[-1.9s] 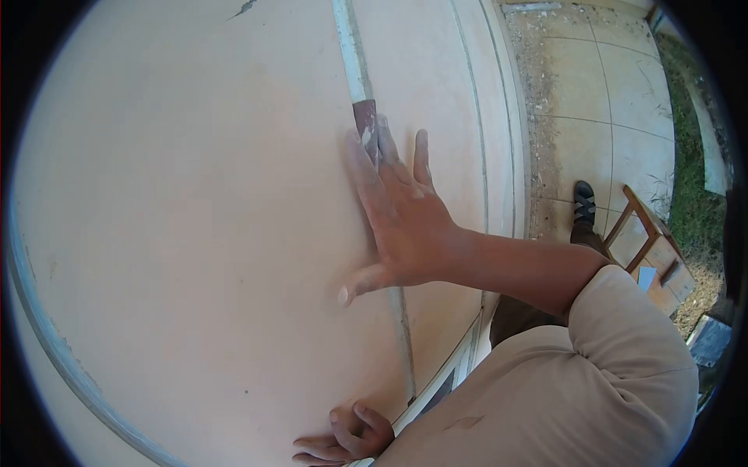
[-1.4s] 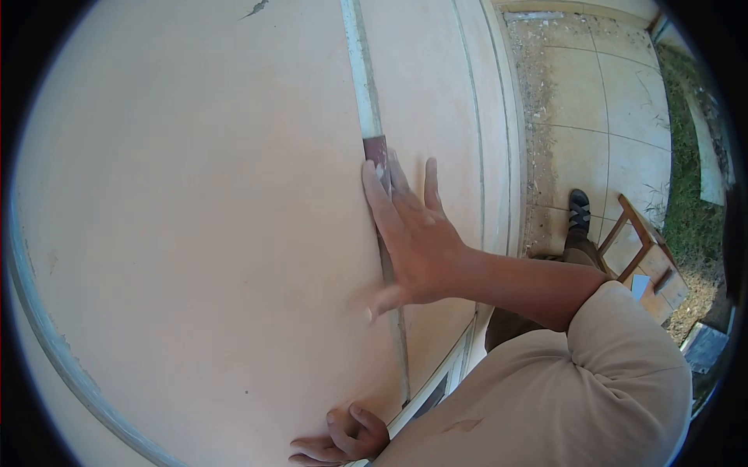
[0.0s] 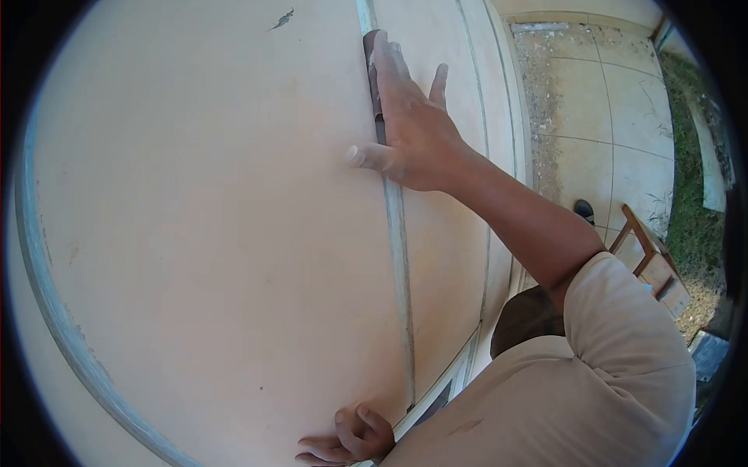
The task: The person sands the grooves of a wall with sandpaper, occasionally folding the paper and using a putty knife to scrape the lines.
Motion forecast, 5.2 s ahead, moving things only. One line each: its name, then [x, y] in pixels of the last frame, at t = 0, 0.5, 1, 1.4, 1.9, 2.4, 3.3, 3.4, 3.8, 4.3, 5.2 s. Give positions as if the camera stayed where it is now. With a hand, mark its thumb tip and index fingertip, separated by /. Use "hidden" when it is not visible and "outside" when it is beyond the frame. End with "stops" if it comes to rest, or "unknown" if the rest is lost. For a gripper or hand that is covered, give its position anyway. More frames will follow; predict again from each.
folded reddish-brown sandpaper: [373, 75] [386, 103] [404, 262] [400, 234] [387, 99] [398, 228] [380, 104] [394, 144] [423, 318] [408, 339] [401, 255]
left hand: [352, 408]/[331, 414] [352, 403]/[325, 412] [352, 406]/[332, 413] [355, 407]/[336, 411] [355, 407]/[334, 410] [362, 398]/[333, 403] [360, 405]/[334, 407] [362, 404]/[334, 407] [384, 422]/[354, 422] [380, 427]/[362, 427] [374, 415]/[351, 415]
right hand: [334, 212]/[378, 65] [350, 255]/[384, 104] [392, 363]/[394, 242] [386, 364]/[381, 237] [336, 244]/[383, 98] [388, 350]/[387, 222] [335, 245]/[384, 93] [351, 279]/[387, 127] [415, 400]/[426, 295] [382, 386]/[407, 319] [382, 336]/[412, 227]

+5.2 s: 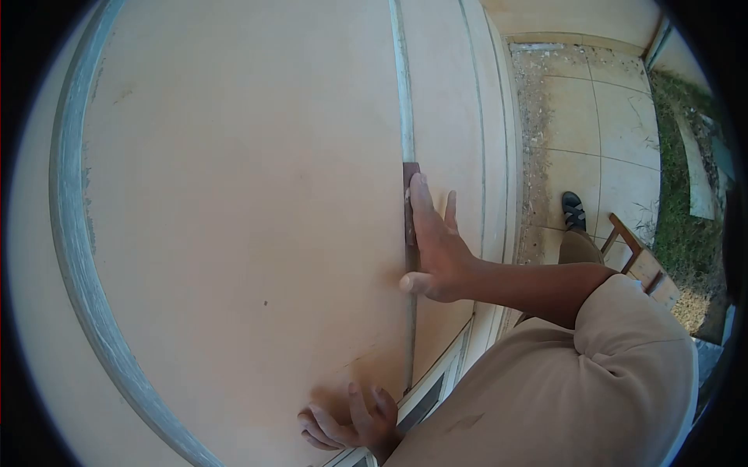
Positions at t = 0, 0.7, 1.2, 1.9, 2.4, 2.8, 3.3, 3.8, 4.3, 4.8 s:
folded reddish-brown sandpaper: [410, 202] [408, 191] [409, 217] [410, 200] [407, 126] [408, 154] [409, 187] [537, 151] [534, 189] [408, 118]
left hand: [372, 382]/[348, 382] [374, 396]/[349, 399] [368, 391]/[344, 393] [367, 391]/[345, 391] [366, 390]/[344, 392] [366, 393]/[342, 396] [364, 385]/[341, 387] [380, 370]/[351, 373] [368, 346]/[338, 349] [371, 362]/[345, 363]
right hand: [388, 284]/[420, 180] [388, 293]/[408, 176] [393, 319]/[411, 208] [388, 296]/[414, 180] [367, 189]/[416, 95] unknown

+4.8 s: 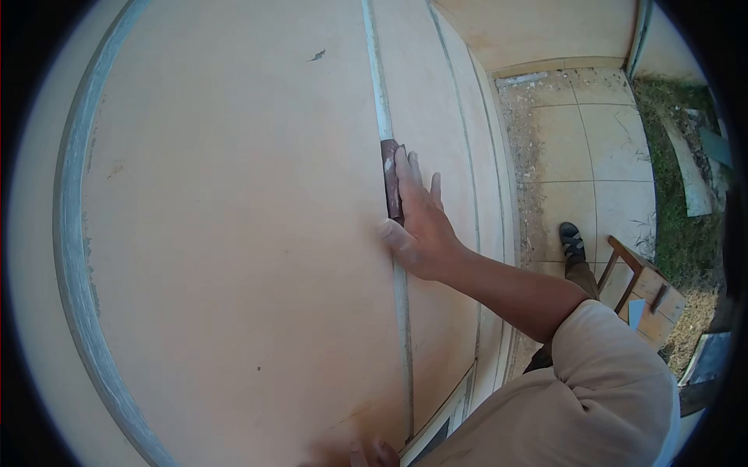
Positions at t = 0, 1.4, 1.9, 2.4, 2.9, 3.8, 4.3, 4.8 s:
folded reddish-brown sandpaper: [392, 180] [392, 201] [392, 209] [391, 195] [379, 106] [444, 363] [407, 345] [398, 243]
left hand: [368, 415]/[342, 417] [362, 397]/[334, 382] [240, 267]/[238, 234] [246, 232]/[249, 185] [248, 204]/[247, 159] [220, 417]/[194, 402] [230, 411]/[199, 389] [247, 387]/[222, 376]
right hand: [361, 240]/[407, 158] [359, 241]/[403, 170] [357, 265]/[399, 186] [369, 246]/[397, 168] [347, 137]/[384, 92] [427, 394]/[449, 330] [395, 379]/[413, 310] [384, 273]/[395, 209]

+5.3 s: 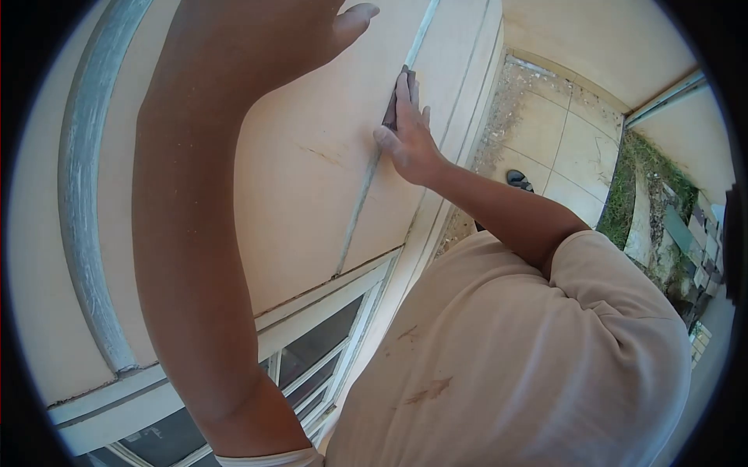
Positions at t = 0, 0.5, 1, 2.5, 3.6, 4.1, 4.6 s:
folded reddish-brown sandpaper: [396, 99] [410, 66] [396, 74] [436, 6] outside [407, 67] [409, 66]
left hand: [359, 8]/outside [347, 8]/outside [342, 45]/[351, 24] [325, 70]/[329, 40] [328, 77]/[333, 50] [352, 37]/[360, 13] [350, 15]/outside
right hand: [365, 131]/[408, 77] [379, 95]/[423, 51] [367, 128]/[402, 65] [399, 27]/[434, 3] [391, 8]/outside [364, 124]/[407, 59] [362, 99]/[416, 55]

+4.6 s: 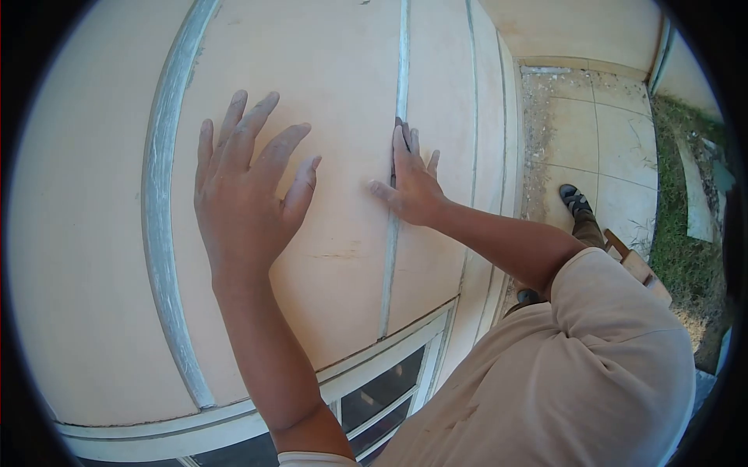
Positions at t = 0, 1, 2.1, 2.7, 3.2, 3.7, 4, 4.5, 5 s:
folded reddish-brown sandpaper: [399, 145] [455, 154] [428, 156] [424, 92] [424, 113] [392, 174] [394, 170] [388, 154] [389, 155]
left hand: [301, 158]/[298, 134] [374, 190]/[359, 153] [371, 179]/[357, 165] [358, 183]/[343, 165] [361, 177]/[347, 156] [378, 169]/[363, 147] [375, 166]/[365, 141] [362, 163]/[341, 152] [365, 155]/[354, 137]
right hand: [366, 190]/[403, 130] [478, 127]/[434, 126] [436, 162]/[434, 156] [440, 73]/[447, 74] [444, 96]/[420, 91] [408, 148]/[379, 147] [412, 145]/[389, 144] [409, 145]/[399, 129] [409, 144]/[407, 133]

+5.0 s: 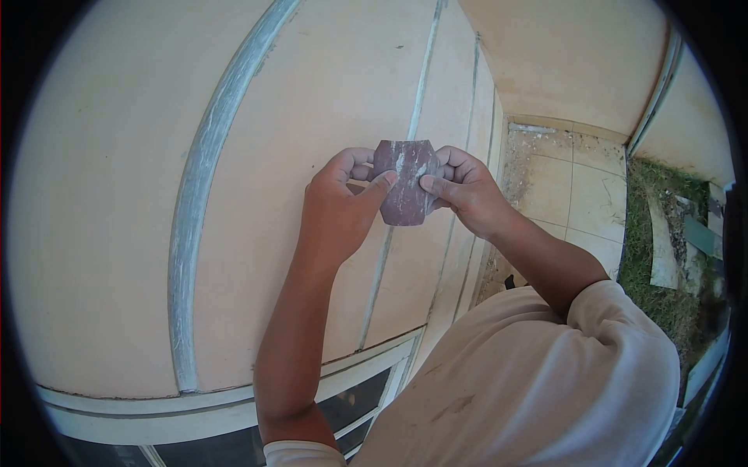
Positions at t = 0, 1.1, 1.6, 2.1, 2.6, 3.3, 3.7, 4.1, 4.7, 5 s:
folded reddish-brown sandpaper: [407, 182] [409, 190] [395, 175] [417, 177] [410, 162] [411, 161] [403, 183] [402, 188] [403, 191] [412, 163]
left hand: [392, 178]/[382, 163] [396, 191]/[388, 184] [386, 182]/[377, 181] [393, 182]/[371, 170] [380, 184]/[369, 174] [390, 200]/[386, 181] [383, 206]/[382, 179] [384, 204]/[383, 177] [391, 205]/[385, 181] [395, 205]/[388, 180]
right hand: [423, 177]/[422, 168] [420, 180]/[416, 175] [409, 199]/[408, 182] [428, 186]/[420, 182] [419, 177]/[412, 168] [414, 178]/[411, 169] [412, 206]/[405, 200] [411, 194]/[408, 186] [409, 199]/[407, 191] [415, 178]/[416, 174]

